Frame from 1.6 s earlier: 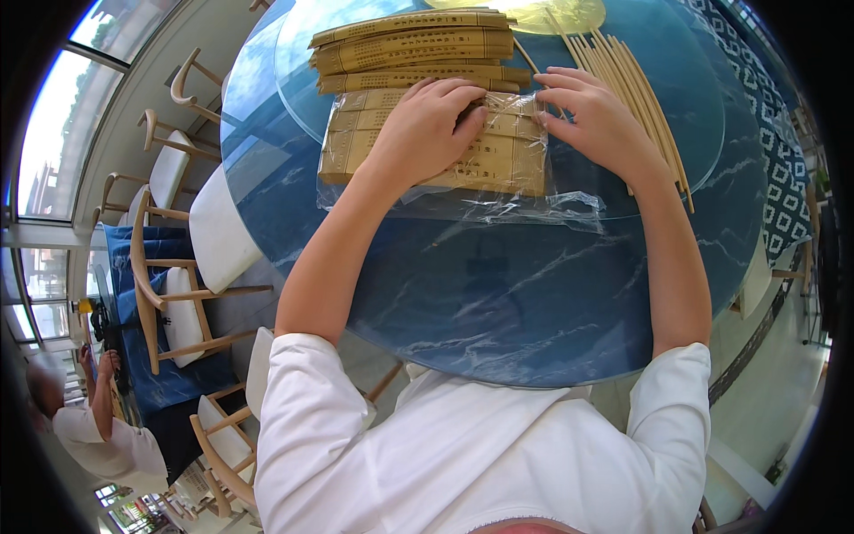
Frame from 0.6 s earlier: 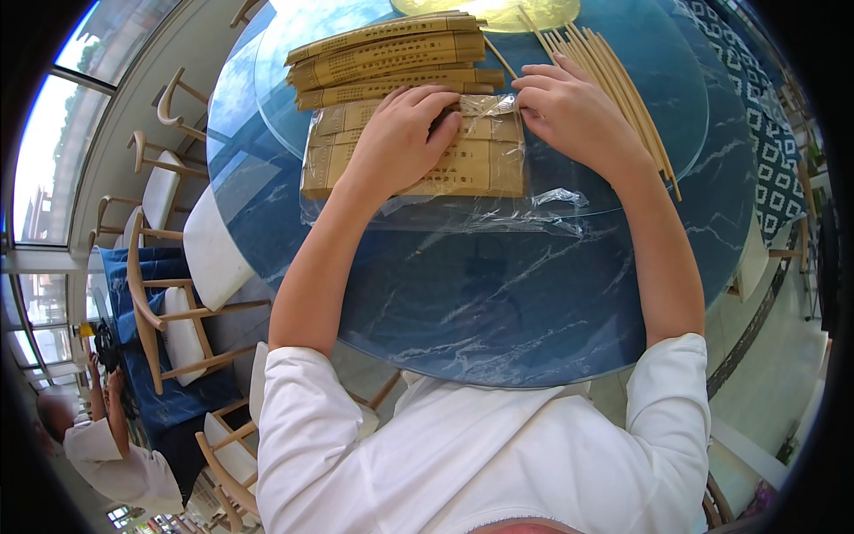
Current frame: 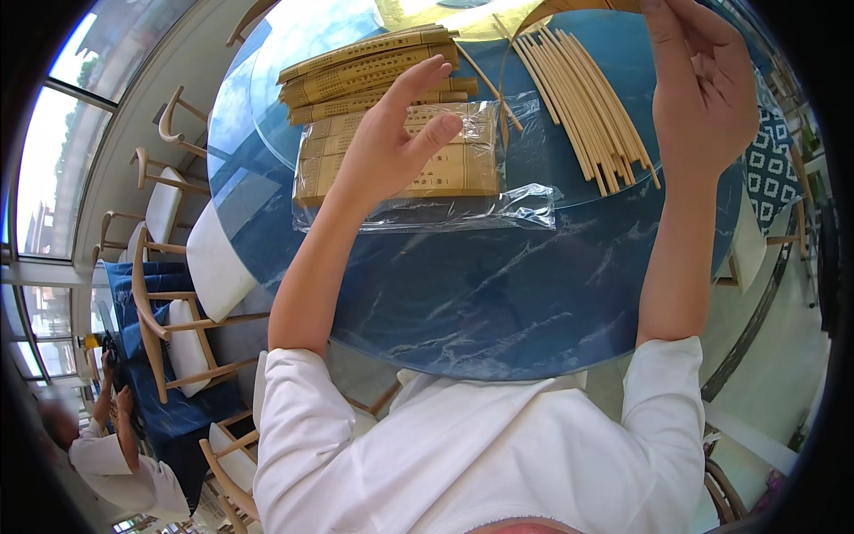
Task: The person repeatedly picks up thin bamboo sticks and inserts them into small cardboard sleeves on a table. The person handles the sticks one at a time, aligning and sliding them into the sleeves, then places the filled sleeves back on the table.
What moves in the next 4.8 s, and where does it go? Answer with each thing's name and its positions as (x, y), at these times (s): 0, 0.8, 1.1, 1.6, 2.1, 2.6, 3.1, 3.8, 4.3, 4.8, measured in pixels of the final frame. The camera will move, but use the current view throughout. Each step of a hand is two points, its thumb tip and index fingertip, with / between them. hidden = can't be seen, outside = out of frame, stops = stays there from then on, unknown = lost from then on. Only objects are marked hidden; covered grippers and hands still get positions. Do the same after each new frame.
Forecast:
printed brown paper sleeve: (574, 4) (425, 134) (433, 131) (433, 129) (428, 130) (427, 131) (428, 129) (427, 128) (438, 117) (435, 118)
thin bamboo stick: (528, 67) (528, 67) (528, 67) (521, 77) (626, 92) (632, 106) (638, 111) (645, 111) (654, 120) (646, 129)
left hand: (466, 123)/(445, 64) (517, 164)/(516, 120) (533, 147)/(533, 123) (521, 123)/(523, 120) (515, 123)/(518, 119) (517, 130)/(517, 134) (518, 136)/(517, 133) (516, 136)/(512, 127) stops
right hand: (649, 8)/(659, 1) (549, 146)/(552, 136) (557, 127)/(566, 117) (555, 115)/(562, 111) (721, 105)/(704, 96) (745, 115)/(725, 122) (746, 116)/(728, 119) (756, 125)/(740, 119) (766, 138)/(747, 133) (747, 143)/(716, 132)

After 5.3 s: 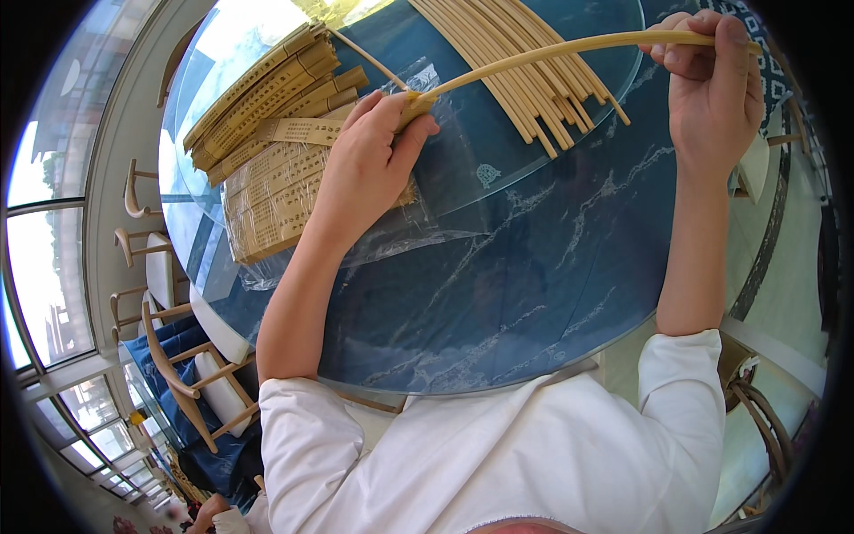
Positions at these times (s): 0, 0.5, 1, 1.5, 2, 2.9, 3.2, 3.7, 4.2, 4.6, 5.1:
thin bamboo stick: (584, 44) (585, 45) (589, 47) (588, 52) (591, 48) (595, 51) (596, 55) stops

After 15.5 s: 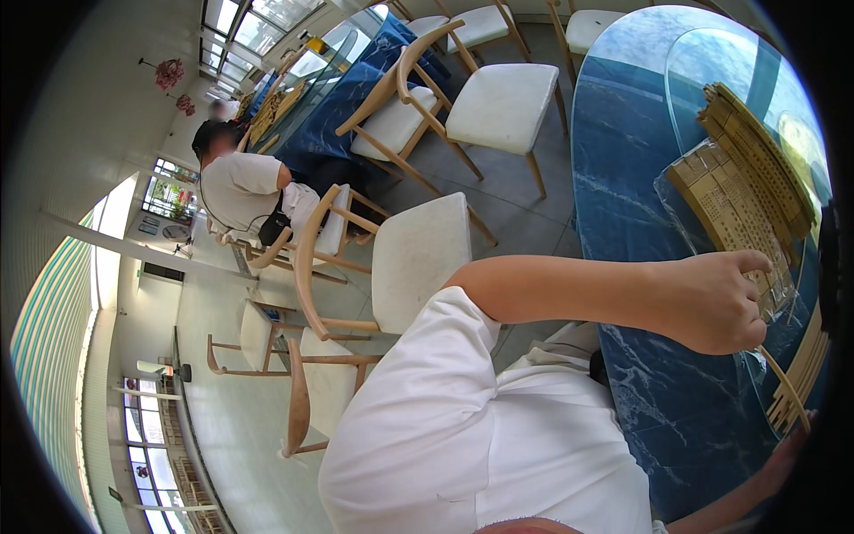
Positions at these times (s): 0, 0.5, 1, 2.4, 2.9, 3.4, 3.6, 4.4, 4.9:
printed brown paper sleeve: hidden (638, 272) hidden (780, 329) (780, 332) (776, 350) (779, 354) (777, 343) (780, 346)
thin bamboo stick: hidden hidden (789, 399) (798, 413) (797, 411) (793, 421) (795, 419) (798, 409) (798, 412)
left hand: (737, 332)/(729, 326) (738, 331)/(728, 327) (741, 338)/(731, 332) (774, 342)/(782, 335) (773, 336)/(779, 331) (769, 353)/(776, 347) (772, 358)/(776, 349) (772, 348)/(775, 342) (773, 351)/(782, 347)

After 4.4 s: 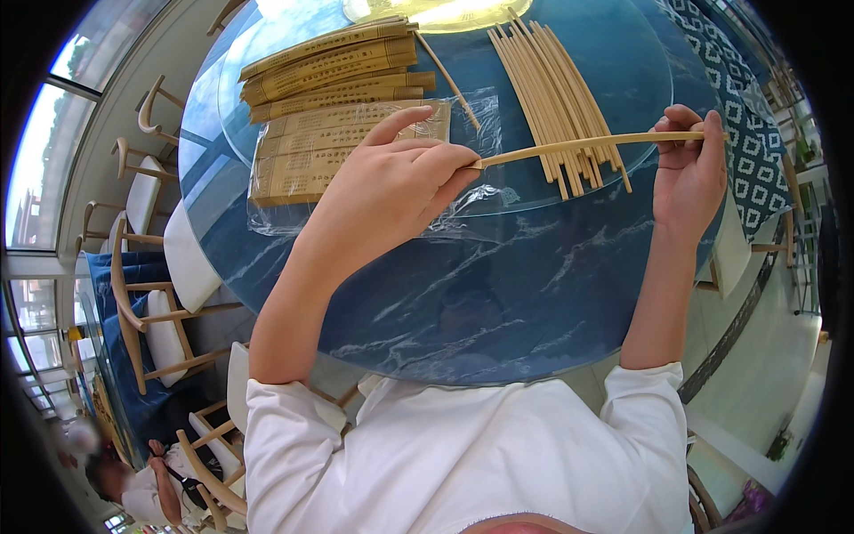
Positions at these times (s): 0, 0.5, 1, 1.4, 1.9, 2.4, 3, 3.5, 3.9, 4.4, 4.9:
printed brown paper sleeve: (472, 166) (478, 163) (479, 161) (487, 160) (484, 159) (472, 154) (470, 144) (406, 187) (401, 203) (399, 214) (398, 213)
thin bamboo stick: (603, 140) (607, 140) (608, 141) (623, 151) (612, 141) (597, 127) (597, 120) (607, 125) (596, 125) (586, 129) (578, 126)
left hand: (472, 177)/(471, 167) (474, 180)/(484, 159) (472, 177)/(492, 149) (479, 179)/(494, 154) (477, 177)/(484, 151) (460, 168)/(463, 148) (473, 147)/(460, 136) (460, 135)/(468, 130) (464, 160)/(468, 150) (467, 171)/(462, 162) (475, 167)/(473, 158)
right hand: (716, 119)/(688, 125) (718, 119)/(693, 126) (729, 129)/(703, 135) (752, 151)/(721, 153) (730, 131)/(703, 133) (696, 108)/(676, 128) (695, 107)/(670, 120) (712, 116)/(677, 115) (690, 103)/(660, 110) (673, 96)/(654, 120) (646, 94)/(619, 109)

